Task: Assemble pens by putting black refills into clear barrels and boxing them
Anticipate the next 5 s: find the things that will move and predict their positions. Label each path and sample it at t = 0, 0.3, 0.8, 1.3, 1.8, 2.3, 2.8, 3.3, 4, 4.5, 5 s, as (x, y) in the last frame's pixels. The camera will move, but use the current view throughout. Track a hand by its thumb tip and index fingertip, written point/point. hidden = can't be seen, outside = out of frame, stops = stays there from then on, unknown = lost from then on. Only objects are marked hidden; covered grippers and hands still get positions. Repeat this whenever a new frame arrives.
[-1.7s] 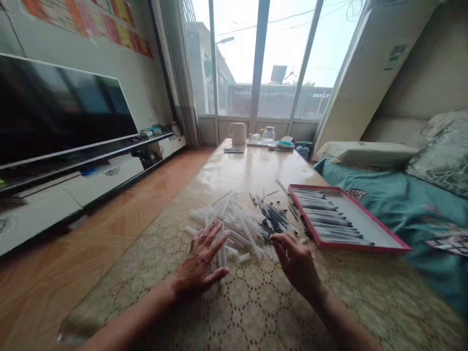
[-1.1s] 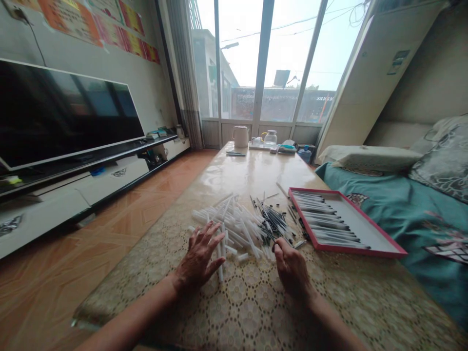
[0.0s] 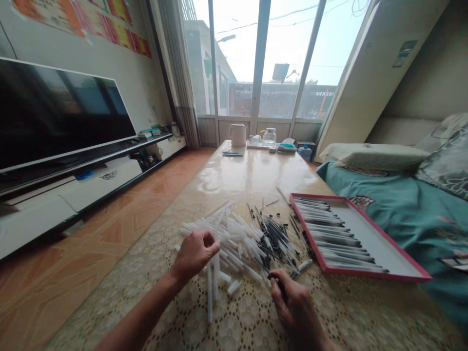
clear pen barrel: hidden hidden (198, 228) (146, 246) (204, 243) (219, 253) (242, 272) (225, 255) (224, 259) (227, 260) (230, 262)
clear pen barrel: hidden hidden (181, 273) (168, 280) stops
black pen refill: (265, 271) (265, 267) (264, 271) (265, 272) (246, 264) (255, 264) (259, 276) hidden hidden hidden hidden
left hand: (221, 240)/(216, 249) (218, 233)/(216, 230) (203, 224)/(204, 230) (149, 237)/(152, 243) (202, 239)/(202, 238) (219, 250)/(219, 253) (241, 268)/(244, 269) (218, 260)/(223, 253) (225, 258)/(225, 256) (228, 258)/(227, 257) (233, 260)/(233, 259)
right hand: (274, 280)/(267, 282) (276, 282)/(269, 280) (275, 284)/(267, 280) (283, 286)/(276, 285) (258, 273)/(258, 277) (270, 272)/(268, 276) (279, 267)/(267, 260) (281, 251)/(280, 254) (280, 247)/(277, 249) (257, 266)/(257, 264) (257, 267)/(258, 266)

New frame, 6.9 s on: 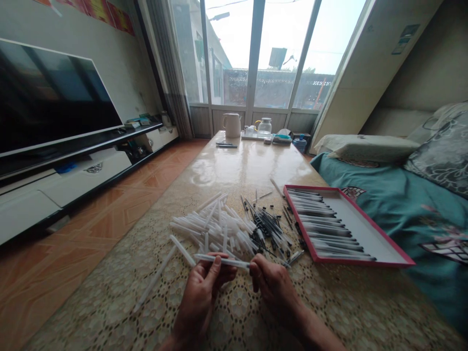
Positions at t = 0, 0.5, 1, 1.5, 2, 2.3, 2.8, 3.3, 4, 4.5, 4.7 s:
clear pen barrel: (222, 260) (222, 261) (222, 261) (223, 261) (264, 243) (262, 236) (255, 245) (236, 262) (236, 272) (238, 276) (239, 277)
left hand: (224, 257)/(226, 257) (225, 259)/(225, 257) (226, 260)/(227, 258) (225, 259)/(227, 258) (249, 298)/(257, 279) (240, 242)/(251, 240) (231, 248)/(230, 243) (219, 256)/(221, 254) (224, 263)/(226, 263) (227, 268)/(228, 268) (227, 271)/(229, 270)
right hand: (253, 265)/(253, 279) (252, 264)/(252, 278) (253, 263)/(254, 284) (252, 266)/(252, 277) (267, 251)/(261, 254) (269, 248)/(264, 248) (265, 257)/(259, 254) (252, 271)/(249, 273) (247, 279)/(251, 290) (247, 280)/(250, 303) (250, 278)/(252, 304)

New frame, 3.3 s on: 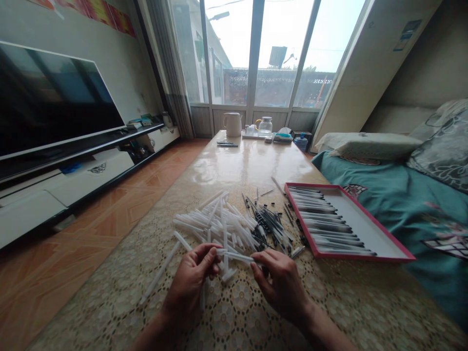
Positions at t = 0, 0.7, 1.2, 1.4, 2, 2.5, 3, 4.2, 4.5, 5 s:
clear pen barrel: (238, 256) (238, 266) (240, 270) (240, 271) (272, 222) (317, 210) hidden hidden hidden hidden
clear pen barrel: hidden hidden hidden hidden hidden (206, 253) (206, 253) (207, 245) stops
black pen refill: hidden hidden hidden hidden hidden hidden hidden hidden (269, 224) (236, 251)
left hand: (222, 250)/(223, 249) (226, 257)/(228, 257) (229, 262)/(230, 262) (229, 264)/(231, 264) (214, 244)/(214, 233) (204, 238)/(203, 232) (208, 246)/(207, 249) (212, 244)/(210, 243) (209, 241)/(208, 245) (207, 242)/(204, 241)
right hand: (253, 265)/(251, 267) (249, 273)/(252, 284) (249, 273)/(252, 296) (251, 271)/(253, 296) (284, 238)/(275, 233) (329, 209)/(324, 208) (285, 230)/(279, 228) (273, 229)/(275, 231) (276, 227)/(276, 233) (249, 257)/(242, 259)

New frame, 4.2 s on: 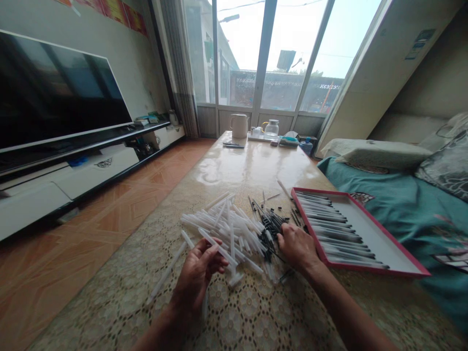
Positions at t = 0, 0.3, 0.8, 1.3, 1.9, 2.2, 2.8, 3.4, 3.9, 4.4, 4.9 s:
clear pen barrel: (218, 248) (217, 247) (215, 245) (219, 248) (219, 245) (218, 244) (223, 246) (224, 247) (227, 250) stops
black pen refill: hidden (277, 229) (245, 255) (244, 258) hidden hidden hidden hidden hidden hidden hidden
black pen tip: hidden hidden hidden hidden hidden hidden (252, 251) (253, 252) (254, 254) (256, 259) (256, 260)
left hand: (221, 246)/(219, 245) (219, 243)/(218, 247) (216, 244)/(213, 243) (220, 244)/(219, 244) (215, 248)/(215, 241) (215, 247)/(214, 241) (219, 246)/(219, 243) (223, 248)/(223, 244) (228, 249)/(228, 247) stops
right hand: (280, 234)/(283, 236) (285, 232)/(284, 238) (258, 262)/(251, 263) (256, 264)/(250, 267) (284, 238)/(279, 238) (286, 240)/(278, 242) (258, 247)/(258, 248) (254, 257)/(254, 252) (252, 257)/(253, 257) (261, 254)/(259, 271) (259, 257)/(261, 276)

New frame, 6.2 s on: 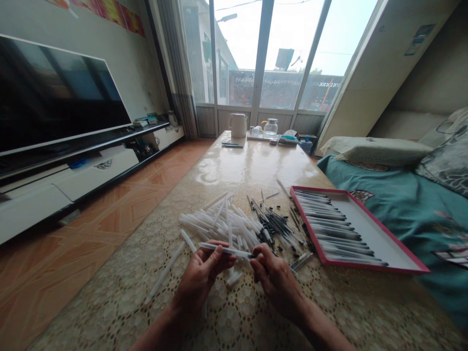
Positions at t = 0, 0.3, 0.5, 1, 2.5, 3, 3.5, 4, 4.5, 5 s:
clear pen barrel: (226, 251) (226, 251) (227, 251) (227, 251) (251, 247) (243, 254) (243, 254) (240, 260) (241, 266) (277, 222)
left hand: (226, 248)/(227, 247) (226, 248)/(227, 247) (227, 249)/(228, 248) (227, 250)/(228, 249) (231, 257)/(228, 256) (224, 249)/(225, 248) (225, 249)/(225, 248) (228, 251)/(229, 252) (231, 258)/(231, 260) (220, 245)/(218, 233)
right hand: (253, 260)/(252, 262) (254, 260)/(253, 266) (256, 259)/(255, 273) (254, 258)/(254, 270) (266, 255)/(260, 254) (263, 263)/(257, 261) (262, 264)/(257, 262) (252, 267)/(253, 274) (250, 270)/(255, 286) (289, 235)/(280, 232)

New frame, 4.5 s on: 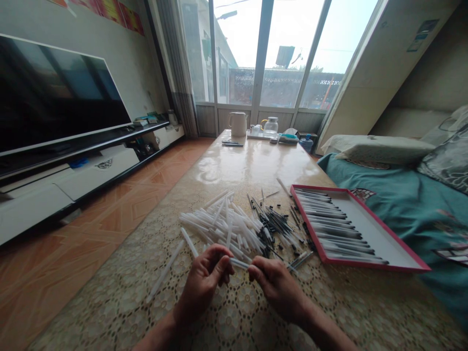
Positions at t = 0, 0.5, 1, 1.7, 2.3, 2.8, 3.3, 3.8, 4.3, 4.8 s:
clear pen barrel: (241, 264) (276, 221) (324, 212) hidden hidden hidden hidden hidden hidden hidden
clear pen barrel: hidden (228, 247) (228, 247) (227, 249) (220, 242) (211, 241) (206, 240) (215, 245) (218, 243) (221, 246)
black pen refill: hidden hidden hidden hidden hidden (275, 225) (258, 248) (244, 253) hidden hidden
left hand: (231, 257)/(231, 259) (220, 244)/(218, 232) (218, 242)/(215, 232) (230, 258)/(229, 244) (226, 246)/(223, 238) (218, 244)/(216, 239) (209, 240)/(208, 239) (220, 242)/(218, 241) (217, 246)/(217, 241) (223, 247)/(223, 244)
right hand: (250, 268)/(255, 285) (288, 234)/(280, 230) (338, 215)/(332, 213) (279, 242)/(275, 243) (280, 239)/(277, 238) (278, 230)/(279, 232) (270, 253)/(266, 260) (261, 261)/(255, 263) (275, 233)/(276, 239) (278, 241)/(274, 240)

